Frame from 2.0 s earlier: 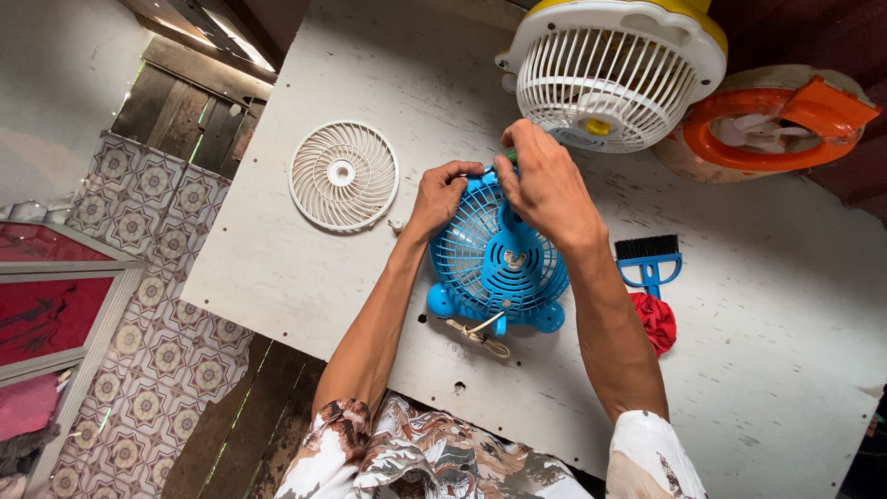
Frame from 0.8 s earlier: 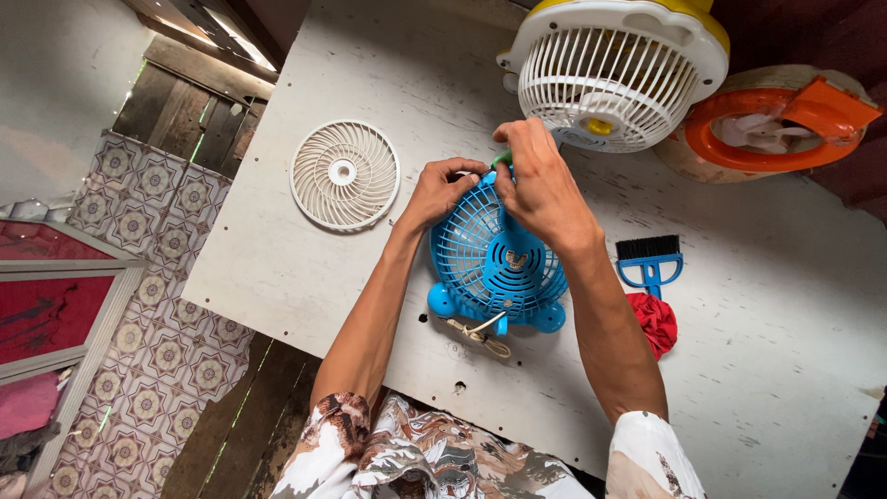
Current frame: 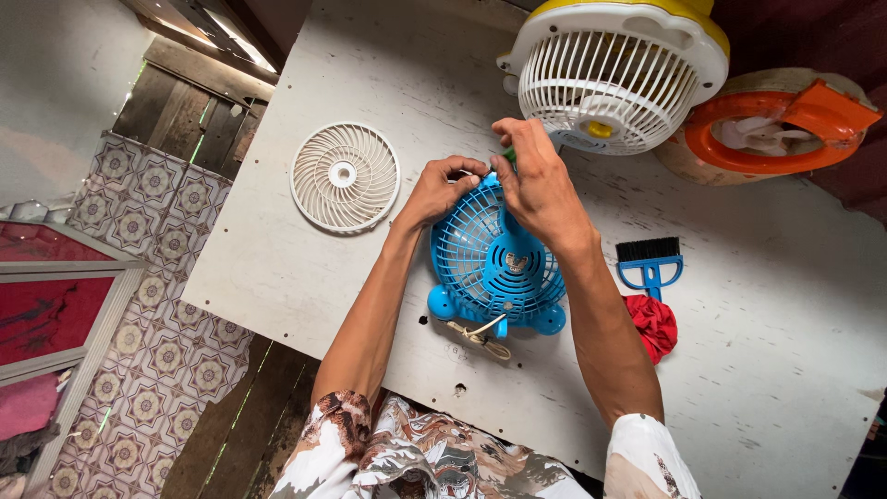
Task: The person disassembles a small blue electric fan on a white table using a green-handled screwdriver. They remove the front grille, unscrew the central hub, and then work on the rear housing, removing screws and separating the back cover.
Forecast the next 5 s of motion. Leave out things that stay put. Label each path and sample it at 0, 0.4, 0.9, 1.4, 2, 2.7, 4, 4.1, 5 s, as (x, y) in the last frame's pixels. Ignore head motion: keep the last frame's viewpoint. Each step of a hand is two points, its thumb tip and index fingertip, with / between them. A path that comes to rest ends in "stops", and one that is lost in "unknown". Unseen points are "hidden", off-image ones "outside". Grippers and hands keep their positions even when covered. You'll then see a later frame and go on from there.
green-handled screwdriver: (507, 155) (509, 156) (511, 159) (507, 154) (478, 163) (399, 205) (445, 222) stops
left hand: (478, 181)/(483, 170) (479, 182)/(485, 171) (480, 180)/(484, 170) (479, 179)/(483, 169) (453, 182)/(460, 175) (402, 214)/(406, 199) (432, 233)/(430, 213) (437, 234)/(434, 214) (444, 227)/(442, 212)
right hand: (495, 160)/(496, 127) (501, 164)/(500, 120) (494, 160)/(502, 120) (507, 165)/(499, 124) (468, 172)/(470, 139) (396, 211)/(392, 194) (435, 223)/(441, 205) stops

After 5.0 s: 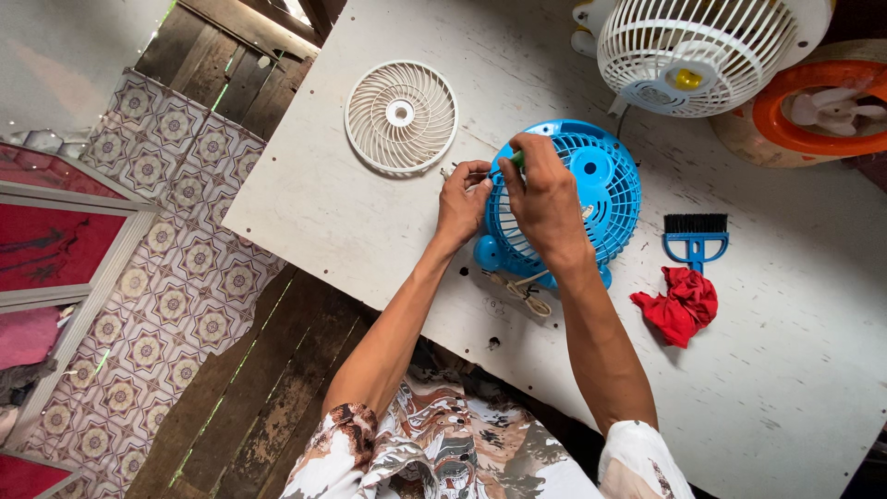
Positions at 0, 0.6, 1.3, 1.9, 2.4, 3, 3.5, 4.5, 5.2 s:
green-handled screwdriver: (514, 159) (506, 149) (517, 157) (512, 158) (513, 156) (518, 153) (522, 154) (518, 152) (505, 141)
left hand: (490, 181)/(489, 167) (488, 179)/(489, 171) (487, 181)/(488, 169) (485, 181)/(487, 173) (488, 180)/(491, 170) (486, 179)/(490, 171) (487, 180)/(490, 167) (489, 178)/(488, 171) (470, 169)/(468, 163)
right hand: (502, 160)/(514, 143) (499, 156)/(505, 136) (504, 161)/(511, 142) (505, 165)/(504, 141) (502, 162)/(506, 139) (507, 161)/(512, 124) (512, 162)/(515, 120) (500, 160)/(510, 119) (495, 150)/(501, 112)

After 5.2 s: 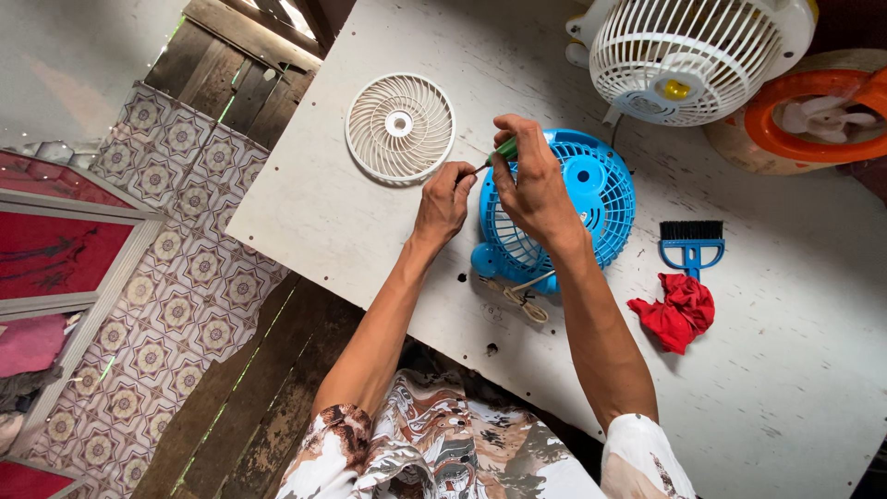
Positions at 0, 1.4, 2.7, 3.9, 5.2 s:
green-handled screwdriver: (503, 150) (553, 151) (687, 161) (680, 150) (668, 158)
small blue electric fan: (556, 211) (556, 211) (561, 230) (550, 232) (553, 233)
left hand: (471, 176)/(469, 171) (513, 157)/(517, 145) (639, 140)/(621, 164) (614, 149)/(605, 154) (618, 146)/(601, 160)
right hand: (493, 159)/(499, 121) (544, 152)/(557, 133) (675, 156)/(692, 138) (662, 147)/(692, 123) (649, 159)/(674, 146)

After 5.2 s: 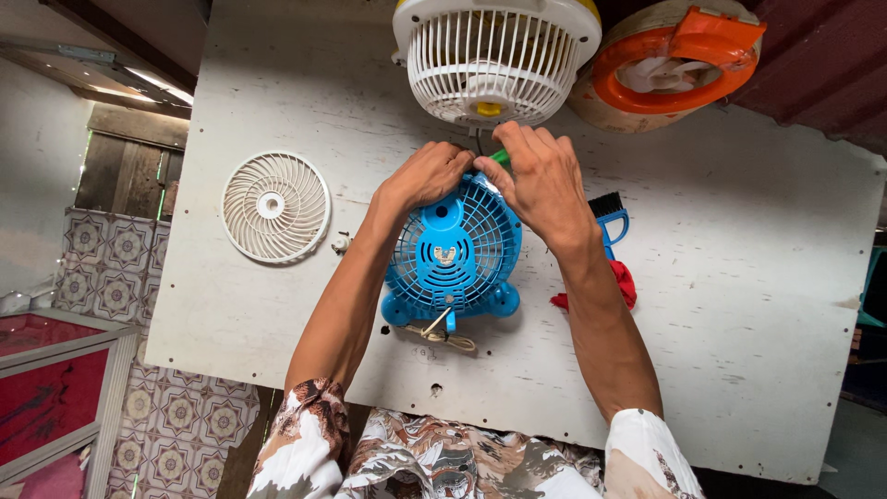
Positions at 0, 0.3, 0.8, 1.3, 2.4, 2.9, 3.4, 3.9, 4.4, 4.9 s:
green-handled screwdriver: (499, 158) (496, 160) (500, 159) (504, 156) (501, 157) (497, 160) (501, 160) (491, 155) (399, 166) (322, 214)
small blue electric fan: (450, 248) (450, 248) (451, 248) (450, 247) (450, 247) (451, 248) (451, 248) (449, 245) (430, 247) (436, 238)
left hand: (469, 152)/(466, 168) (470, 155)/(467, 168) (470, 150)/(465, 171) (469, 148)/(469, 169) (471, 145)/(472, 166) (464, 159)/(468, 169) (466, 154)/(473, 169) (459, 156)/(459, 155) (384, 171)/(385, 167) (335, 215)/(338, 204)
right hand: (482, 165)/(500, 145) (478, 173)/(497, 151) (488, 166)/(496, 134) (491, 160)/(498, 135) (491, 162)/(495, 134) (482, 167)/(490, 137) (502, 165)/(493, 144) (488, 160)/(485, 138) (406, 175)/(394, 155) (332, 220)/(315, 206)

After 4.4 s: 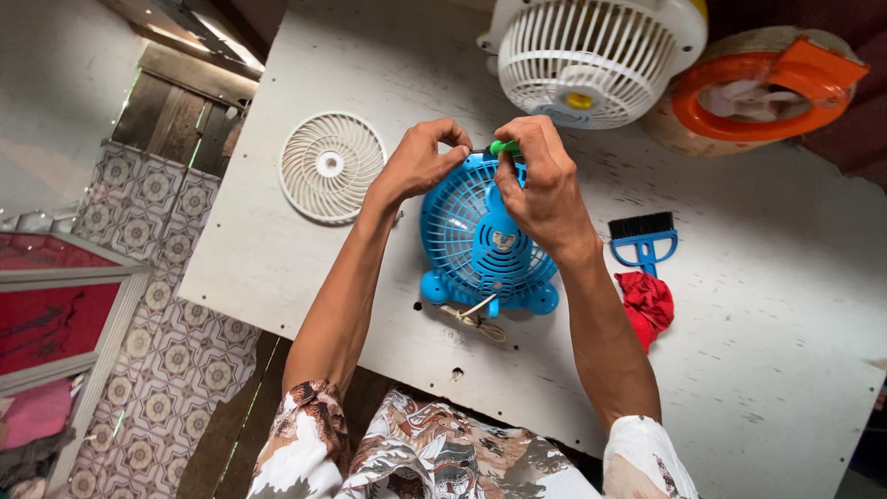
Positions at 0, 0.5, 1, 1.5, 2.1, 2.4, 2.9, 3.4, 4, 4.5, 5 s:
green-handled screwdriver: (502, 147) (409, 181) (387, 195) (421, 183) (602, 199) (632, 219) (633, 232) (632, 232) (627, 228) (622, 223) (622, 219)
left hand: (464, 152)/(463, 148) (402, 187)/(407, 177) (393, 203)/(397, 196) (412, 177)/(421, 163) (567, 190)/(581, 182) (574, 209)/(583, 213) (566, 218)/(579, 224) (565, 219)/(574, 228) (562, 219)/(568, 225) (564, 214)/(570, 221) (562, 215)/(562, 221)
right hand: (503, 158)/(502, 135) (415, 189)/(405, 172) (393, 202)/(385, 188) (421, 188)/(421, 172) (592, 198)/(615, 177) (623, 218)/(649, 196) (621, 229)/(643, 208) (618, 230)/(641, 209) (613, 223)/(629, 208) (606, 215)/(629, 213) (607, 213)/(626, 208)

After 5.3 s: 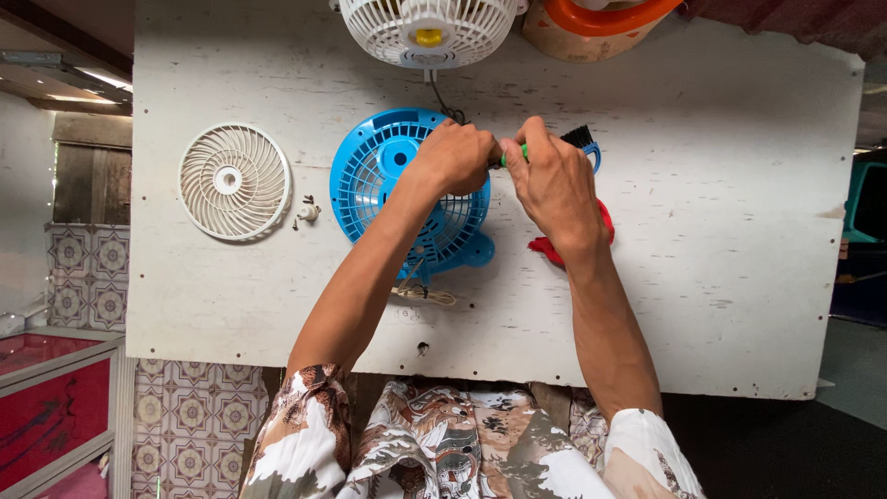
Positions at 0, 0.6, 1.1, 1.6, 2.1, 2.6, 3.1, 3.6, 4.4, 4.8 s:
right hand: (505, 146)/(524, 146) (503, 153)/(513, 140) (507, 150)/(518, 131) (500, 159)/(520, 130) (504, 156)/(520, 124) (497, 159)/(516, 131) (505, 162)/(508, 133) (504, 155)/(509, 133) (494, 162)/(504, 135) (499, 161)/(501, 133)

